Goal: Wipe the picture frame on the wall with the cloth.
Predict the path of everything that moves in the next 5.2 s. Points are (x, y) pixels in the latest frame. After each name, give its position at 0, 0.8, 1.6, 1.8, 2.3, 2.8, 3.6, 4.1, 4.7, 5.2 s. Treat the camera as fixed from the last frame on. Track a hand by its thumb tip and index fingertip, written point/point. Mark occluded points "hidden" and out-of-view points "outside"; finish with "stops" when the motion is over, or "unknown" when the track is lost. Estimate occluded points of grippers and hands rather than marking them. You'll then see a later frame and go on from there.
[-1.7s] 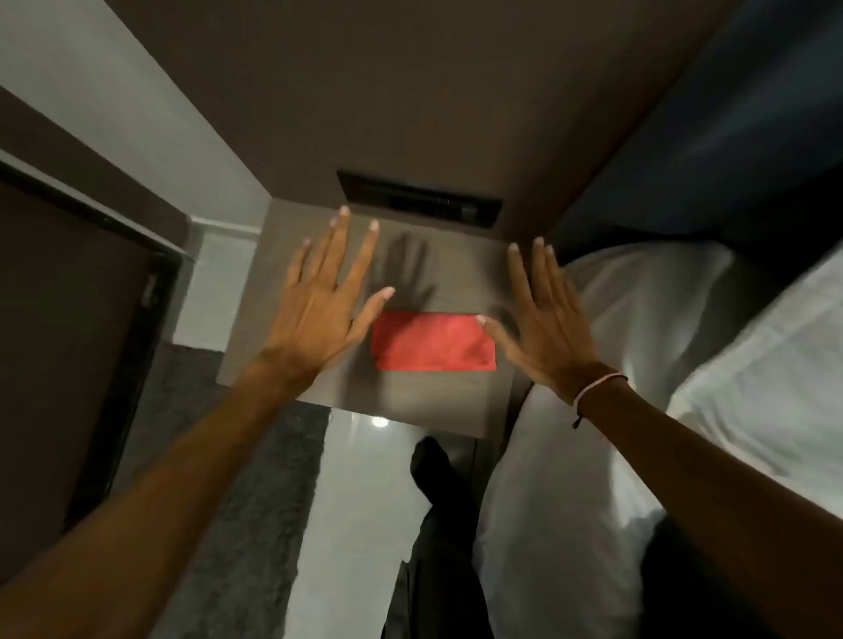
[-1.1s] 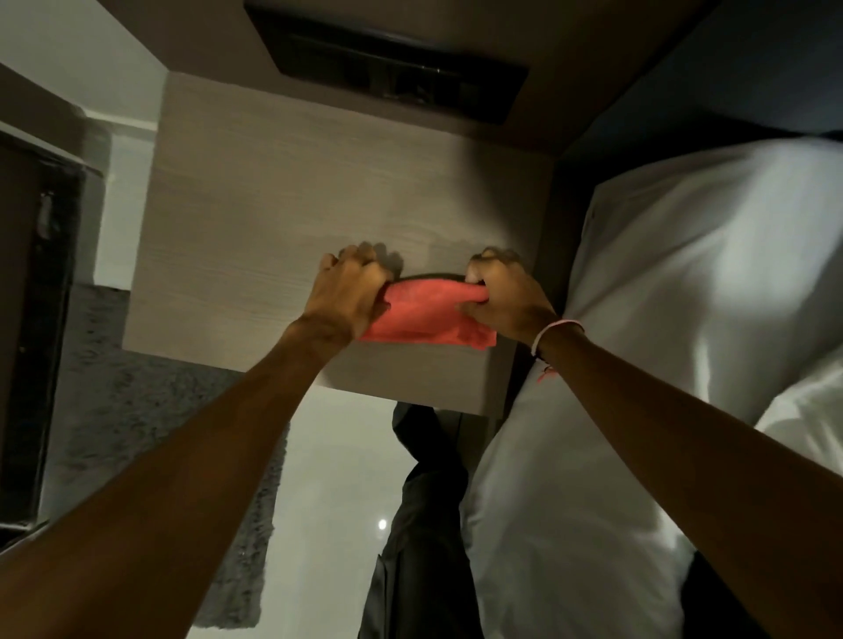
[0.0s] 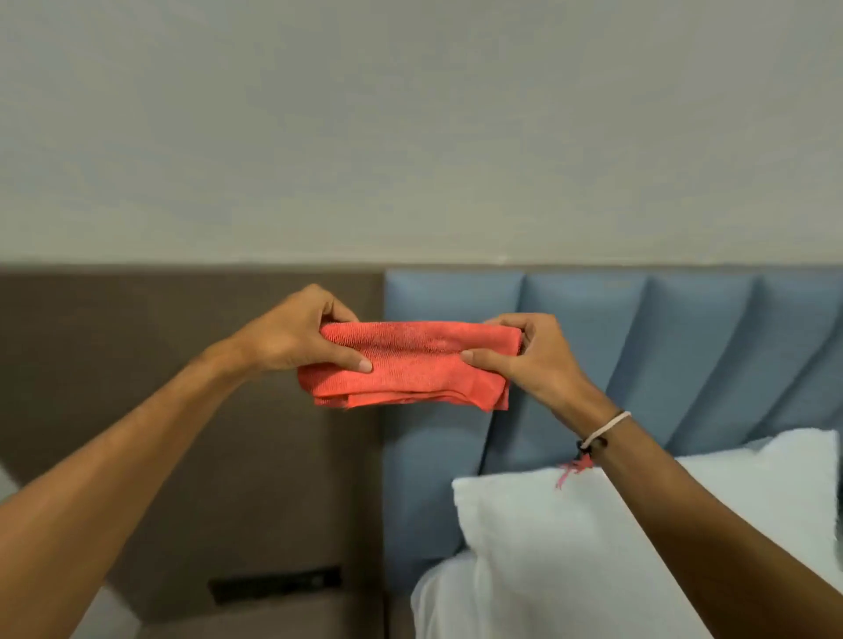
red cloth: (414, 364) outside outside outside outside outside outside outside outside outside
left hand: (375, 363)/(359, 354) outside outside outside outside outside outside outside outside outside
right hand: (472, 350)/(484, 339) outside outside outside outside outside outside outside outside outside

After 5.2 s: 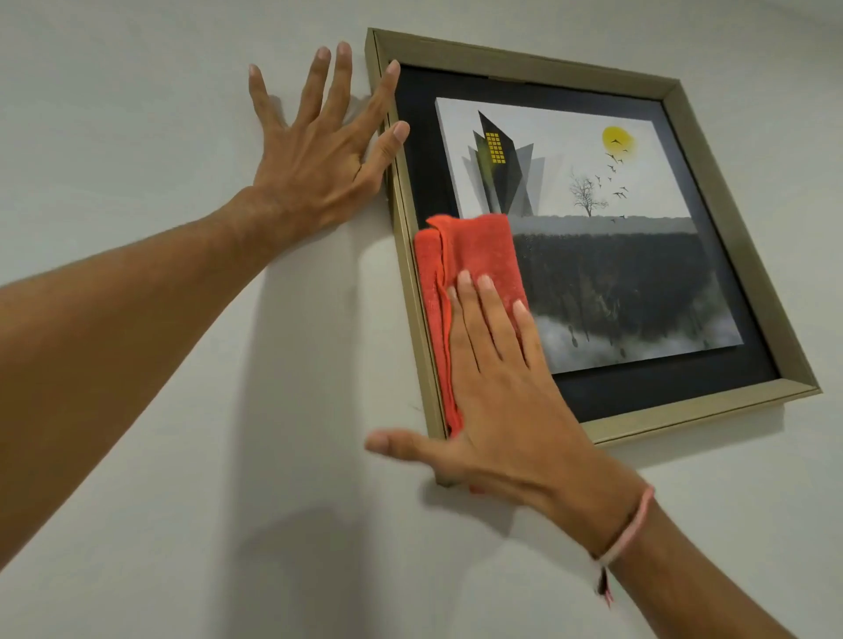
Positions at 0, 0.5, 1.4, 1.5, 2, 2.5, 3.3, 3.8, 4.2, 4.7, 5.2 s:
red cloth: (476, 349) (443, 183) (531, 500) (547, 495) (646, 459) (557, 485) (569, 490) (707, 454) (559, 487) (536, 510) (536, 508)
left hand: (395, 129)/(385, 57) (391, 133)/(381, 61) (386, 143)/(373, 96) (389, 141)/(374, 99) (386, 145)/(352, 138) (388, 144)/(353, 131) (389, 148)/(359, 125) (392, 140)/(371, 103) (391, 144)/(368, 106) (394, 139)/(372, 86) (384, 188)/(340, 114)
right hand: (372, 427)/(458, 272) (351, 245)/(422, 137) outside/(497, 429) (495, 621)/(515, 429) (580, 541)/(588, 388) outside/(505, 388) (510, 578)/(520, 420) (659, 483)/(648, 380) outside/(477, 410) (496, 416)/(511, 361) (488, 391)/(482, 374)

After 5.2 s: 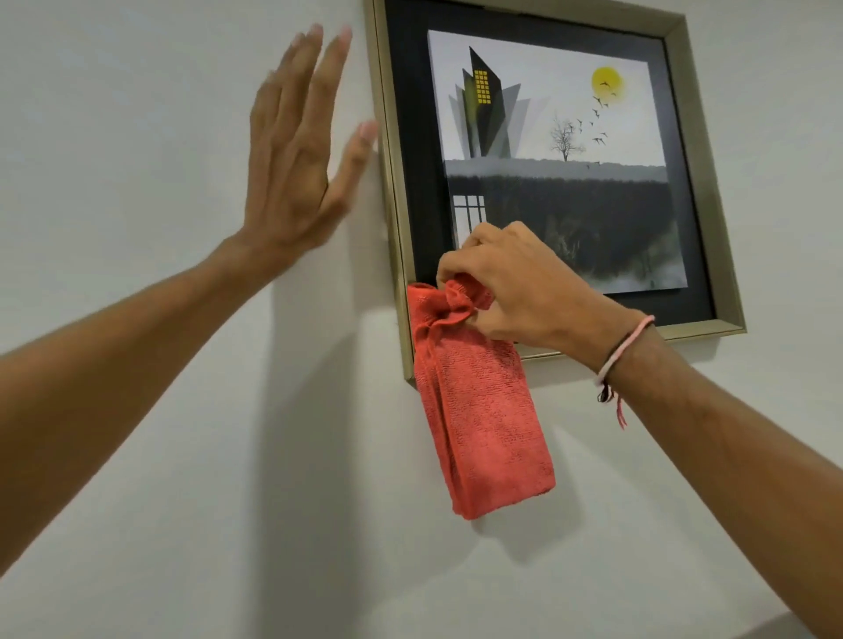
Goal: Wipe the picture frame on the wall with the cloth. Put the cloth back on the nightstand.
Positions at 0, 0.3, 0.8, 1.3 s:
red cloth: (479, 398) (375, 347) outside hidden
left hand: (367, 134)/(330, 61) (382, 368)/(351, 261) outside unknown
right hand: (451, 311)/(447, 297) (416, 273)/(446, 265) outside outside

